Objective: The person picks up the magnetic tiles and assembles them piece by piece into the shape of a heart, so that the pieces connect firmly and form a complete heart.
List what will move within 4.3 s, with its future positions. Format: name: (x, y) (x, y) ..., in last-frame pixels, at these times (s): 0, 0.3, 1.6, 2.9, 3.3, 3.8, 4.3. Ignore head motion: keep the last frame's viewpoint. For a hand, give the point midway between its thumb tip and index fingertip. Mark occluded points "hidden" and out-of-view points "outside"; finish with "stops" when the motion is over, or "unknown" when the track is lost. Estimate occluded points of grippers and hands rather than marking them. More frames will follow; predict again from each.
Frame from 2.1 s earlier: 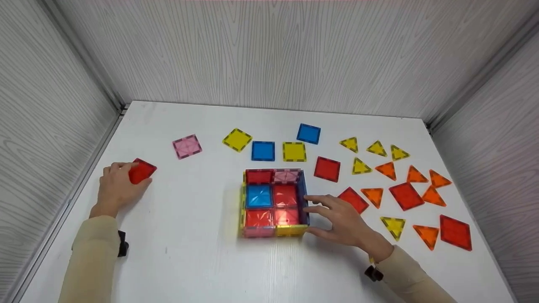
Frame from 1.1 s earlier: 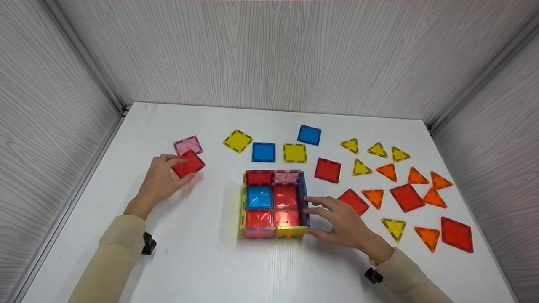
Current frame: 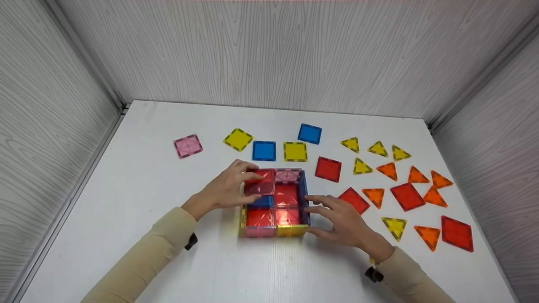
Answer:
pink square magnetic tile: (188, 146) (188, 146) (190, 144) (242, 152) (281, 169) (289, 182) (290, 182)
left hand: (259, 184) (258, 181) (193, 141) (247, 147) (285, 167) (296, 182) (282, 180)

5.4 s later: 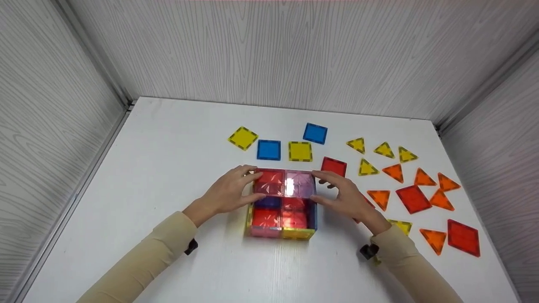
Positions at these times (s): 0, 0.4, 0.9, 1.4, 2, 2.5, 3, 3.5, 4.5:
yellow square magnetic tile: (243, 138) (243, 138) (243, 138) (244, 138) (240, 151) (241, 165) (258, 191) (269, 212) (270, 212)
left hand: (261, 182) (262, 175) (237, 145) (244, 138) (237, 150) (238, 167) (254, 195) (265, 216) (247, 158)

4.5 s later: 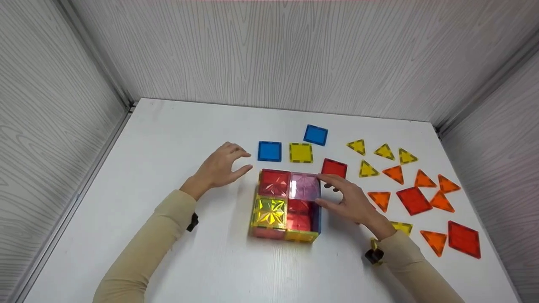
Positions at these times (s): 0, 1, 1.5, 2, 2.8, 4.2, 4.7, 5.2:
blue square magnetic tile: (269, 151) (270, 151) (257, 151) (243, 140) (278, 188) (304, 217) stops
left hand: (248, 159) (267, 148) (254, 149) (241, 142) (276, 190) (301, 218) (287, 205) (261, 188)

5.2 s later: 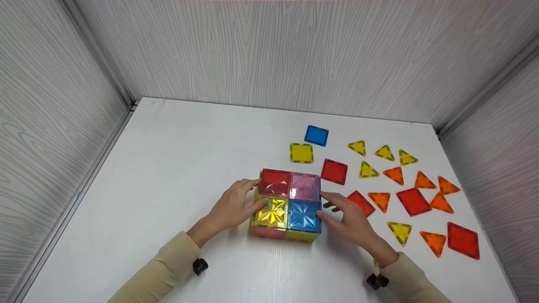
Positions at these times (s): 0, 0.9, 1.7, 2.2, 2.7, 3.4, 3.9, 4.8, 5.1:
red square magnetic tile: (275, 183) (238, 170) (232, 166) (215, 151) (205, 138) stops
pink square magnetic tile: (305, 187) (267, 171) (262, 166) (243, 153) (232, 139) stops
yellow square magnetic tile: (271, 212) (235, 197) (229, 192) (209, 175) (199, 160) stops
blue square magnetic tile: (304, 215) (267, 198) (261, 193) (240, 178) (228, 162) stops
multicolored box of magnetic tiles: (287, 205) (251, 191) (246, 186) (226, 171) (216, 158) stops
left hand: (262, 187) (227, 174) (223, 187) (203, 171) (192, 156) (214, 161) unknown
right hand: (313, 199) (276, 181) (267, 190) (247, 176) (236, 162) (292, 160) (298, 158) (321, 145) (345, 139)

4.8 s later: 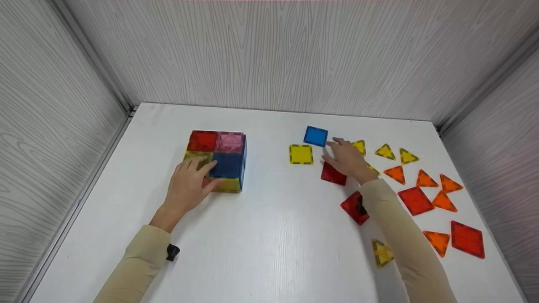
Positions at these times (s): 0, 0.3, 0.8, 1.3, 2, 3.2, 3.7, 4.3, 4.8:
yellow triangular magnetic tile: (360, 146) (355, 147) (355, 147) (349, 153) (287, 186) (271, 190) (273, 190) stops
yellow triangular magnetic tile: (373, 172) (373, 172) (373, 172) (373, 172) (373, 172) hidden (368, 170) (339, 173) (297, 190)
left hand: (216, 168) (217, 168) (216, 168) (216, 168) (215, 167) (247, 174) (276, 187) (272, 189) (274, 191)
right hand: (321, 146) (344, 139) (349, 143) (341, 149) (280, 182) (337, 164) (357, 167) (328, 171) (290, 190)

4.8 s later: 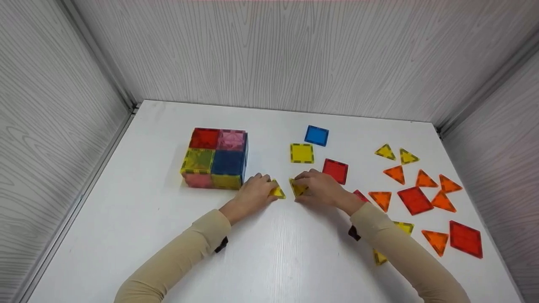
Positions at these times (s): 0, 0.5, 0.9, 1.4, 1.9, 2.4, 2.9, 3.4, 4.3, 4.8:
yellow triangular magnetic tile: (275, 192) (278, 192) (280, 193) (280, 193) (280, 193) (280, 193) (280, 194) (281, 194) (279, 191) (279, 178)
yellow triangular magnetic tile: (297, 188) (288, 189) (290, 189) (290, 189) (290, 189) (290, 189) (290, 189) (290, 189) (288, 184) (286, 174)
orange triangular magnetic tile: (382, 199) (382, 199) (382, 199) (381, 198) (377, 192) (326, 196) (307, 200) (302, 196) (297, 193) (295, 180)
left hand: (274, 189) (277, 190) (278, 190) (277, 190) (278, 190) (277, 191) (278, 191) (278, 190) (276, 179) (275, 169)
right hand: (290, 188) (284, 190) (325, 179) (375, 193) (370, 187) (320, 194) (304, 198) (298, 191) (293, 181) (291, 171)

